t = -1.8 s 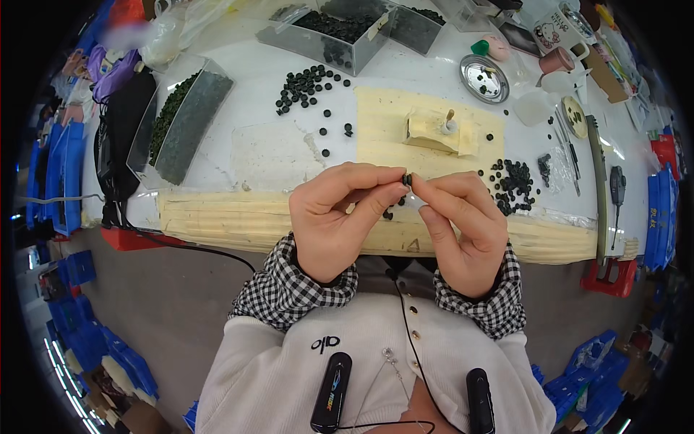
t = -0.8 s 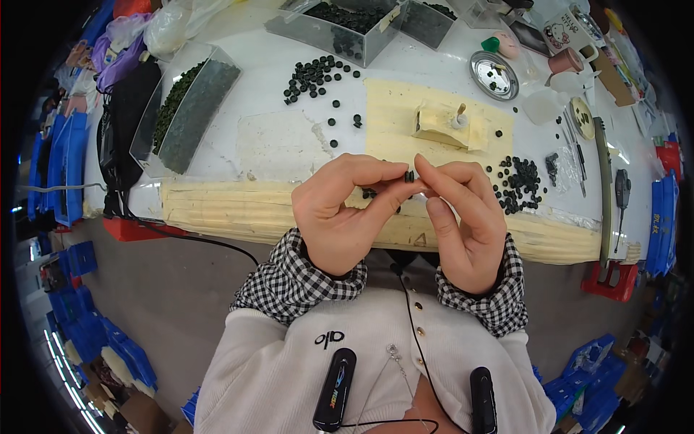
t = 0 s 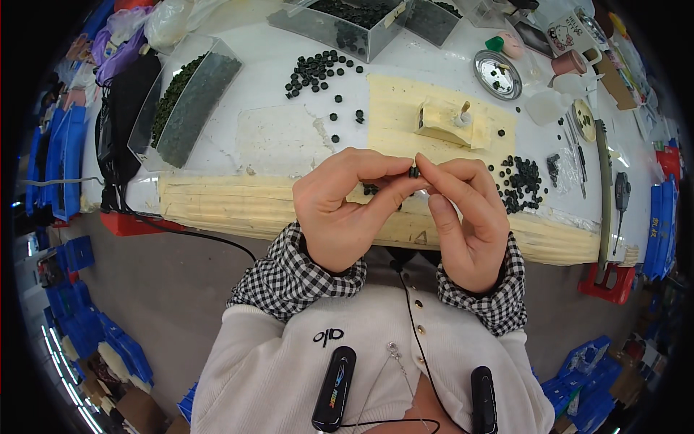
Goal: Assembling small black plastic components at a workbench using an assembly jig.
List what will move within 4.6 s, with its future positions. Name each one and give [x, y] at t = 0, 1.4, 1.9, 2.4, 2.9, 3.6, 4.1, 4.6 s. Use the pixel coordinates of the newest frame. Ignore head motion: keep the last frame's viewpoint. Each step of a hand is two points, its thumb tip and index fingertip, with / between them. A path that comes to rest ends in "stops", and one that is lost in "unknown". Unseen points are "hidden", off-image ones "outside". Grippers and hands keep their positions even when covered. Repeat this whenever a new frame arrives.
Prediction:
small black round cap: hidden hidden hidden hidden [420, 166] [423, 170] [435, 176] [431, 167]
small black plastic disc: hidden [470, 190] [461, 189] [451, 187] [453, 181] [459, 181] [441, 174] [435, 166]
left hand: [409, 185]/[400, 163] [413, 197]/[413, 186] [413, 190]/[411, 181] [413, 178]/[419, 167] [400, 162]/[420, 150] [407, 173]/[423, 155] [419, 175]/[432, 171] [414, 164]/[427, 166]
right hand: [434, 197]/[421, 158] [470, 195]/[473, 183] [468, 197]/[466, 182] [453, 197]/[448, 183] [461, 186]/[449, 175] [461, 190]/[462, 179] [446, 186]/[446, 174] [441, 190]/[442, 165]

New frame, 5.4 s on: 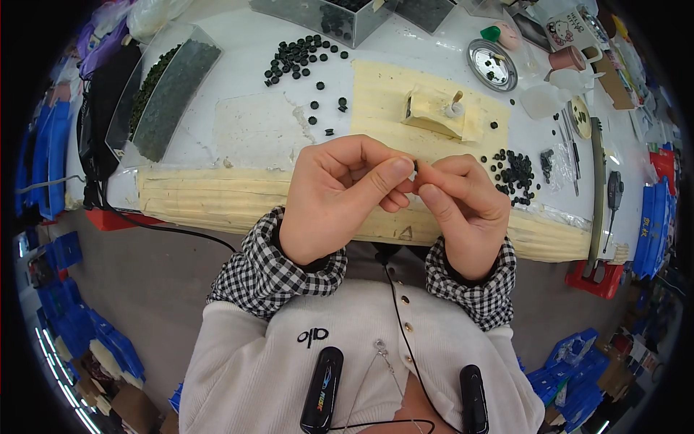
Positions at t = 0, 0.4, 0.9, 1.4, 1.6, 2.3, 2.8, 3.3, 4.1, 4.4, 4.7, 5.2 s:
needle tool with wooden handle: [458, 97] [458, 97] [458, 97] [458, 97] [458, 97] [458, 97] [458, 97] [458, 97] [458, 97] [458, 97] [458, 109] [459, 139]
small black round cap: [413, 166] [422, 163] [419, 162] [416, 166] [415, 165] [416, 169] [416, 171] [415, 168] [412, 165] [408, 158] [389, 142] [396, 154]
small black plastic disc: [416, 165] [426, 162] [422, 162] [420, 166] [419, 165] [420, 169] [420, 168] [419, 168] [416, 165] [412, 158] [391, 142] [398, 155]
left hand: [402, 164]/[409, 167] [409, 177]/[421, 149] [403, 176]/[407, 155] [403, 178]/[408, 160] [403, 177]/[407, 155] [401, 184]/[406, 161] [396, 179]/[407, 164] [400, 180]/[407, 162] [399, 178]/[403, 157] [392, 168]/[398, 150] [368, 145]/[388, 131] [373, 152]/[397, 143]

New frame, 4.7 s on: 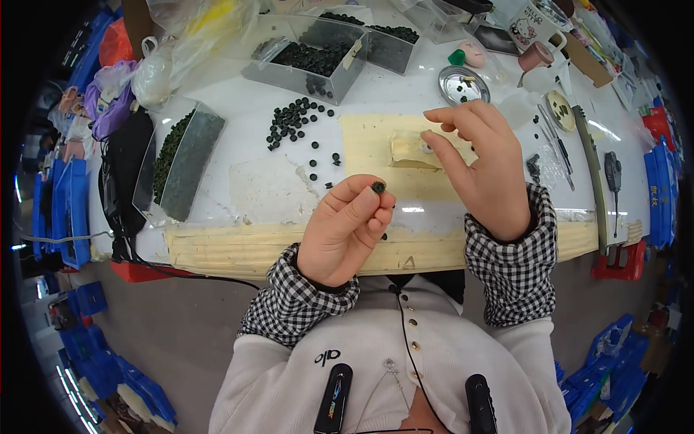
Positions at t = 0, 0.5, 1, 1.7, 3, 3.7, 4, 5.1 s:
needle tool with wooden handle: [426, 149] [425, 178] [415, 181] [450, 133] [437, 133] stops
small black round cap: [377, 188] [384, 197] [386, 198] [379, 186] [324, 188] stops
small black plastic disc: [380, 187] [387, 197] [388, 198] [382, 186] [330, 184] stops
small black plastic disc: hidden hidden hidden hidden hidden [450, 202] [446, 202] [430, 202]
left hand: [360, 193]/[374, 178] [365, 199]/[383, 188] [367, 198]/[385, 187] [369, 195]/[376, 181] [311, 191]/[313, 179] [391, 211]/[389, 203] [395, 208]/[392, 205] [391, 213]/[397, 188]
right hand: [438, 136]/[440, 117] [453, 164]/[448, 160] [427, 165]/[422, 162] [457, 124]/[467, 128] [473, 199]/[474, 190] [455, 208]/[453, 195] [453, 209]/[444, 198] [437, 208]/[426, 196]

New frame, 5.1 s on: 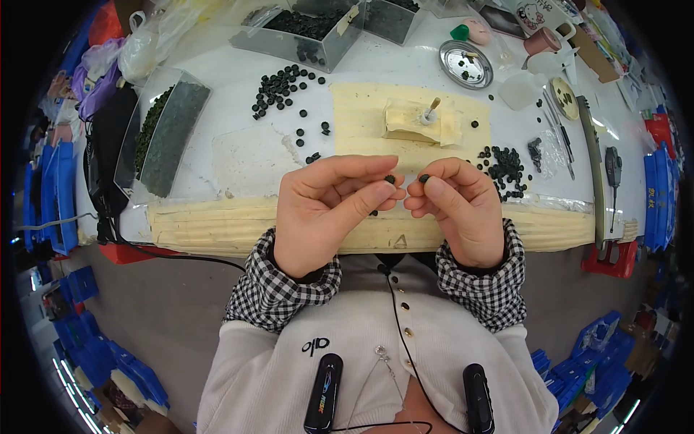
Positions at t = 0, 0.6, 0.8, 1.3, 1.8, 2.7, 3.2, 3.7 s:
small black plastic disc: [424, 178] [406, 183] [404, 183] [404, 180] [402, 181] [401, 177] stops
left hand: [381, 187]/[388, 161] [385, 199]/[387, 174] [388, 202]/[392, 178] [388, 200]/[390, 175] [387, 199]/[390, 178] [379, 190]/[389, 173] [383, 187]/[385, 165] [384, 187]/[386, 166]
right hand: [432, 184]/[420, 172] [412, 194]/[416, 180] [412, 190]/[416, 178] [410, 191]/[416, 176] [411, 194]/[412, 177] [406, 204]/[400, 179] [408, 200]/[399, 175] [410, 197]/[401, 170]

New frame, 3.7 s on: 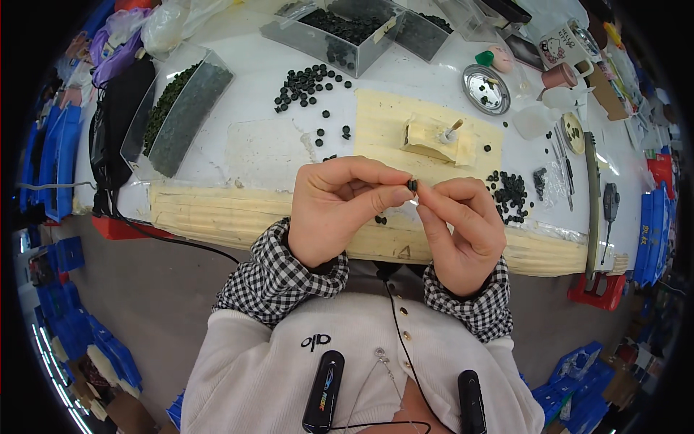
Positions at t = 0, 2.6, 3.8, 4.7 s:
needle tool with wooden handle: [457, 126] [483, 132] [427, 175] [458, 127]
small black round cap: [411, 186] [387, 180] hidden [350, 160]
small black plastic disc: [415, 186] [389, 180] hidden [351, 160]
left hand: [399, 198]/[404, 178] [363, 180]/[386, 170] unknown
right hand: [422, 210]/[419, 184] [496, 132]/[505, 128] [442, 171]/[447, 160] [488, 150]/[500, 131]

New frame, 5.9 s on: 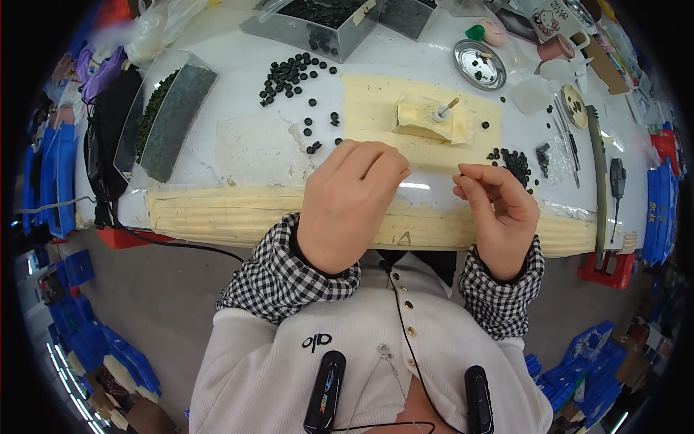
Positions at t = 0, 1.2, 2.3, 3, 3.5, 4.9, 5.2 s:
small black plastic disc: [461, 175] [444, 183] [422, 175] [411, 178] stops
left hand: [395, 177]/[398, 164] [390, 181]/[402, 158] [400, 192]/[405, 168] [395, 187]/[402, 168] [398, 196]/[404, 169] stops
right hand: [465, 184]/[465, 168] [448, 188]/[444, 178] [424, 190]/[426, 173] [419, 201]/[415, 178] [418, 206]/[416, 180] stops

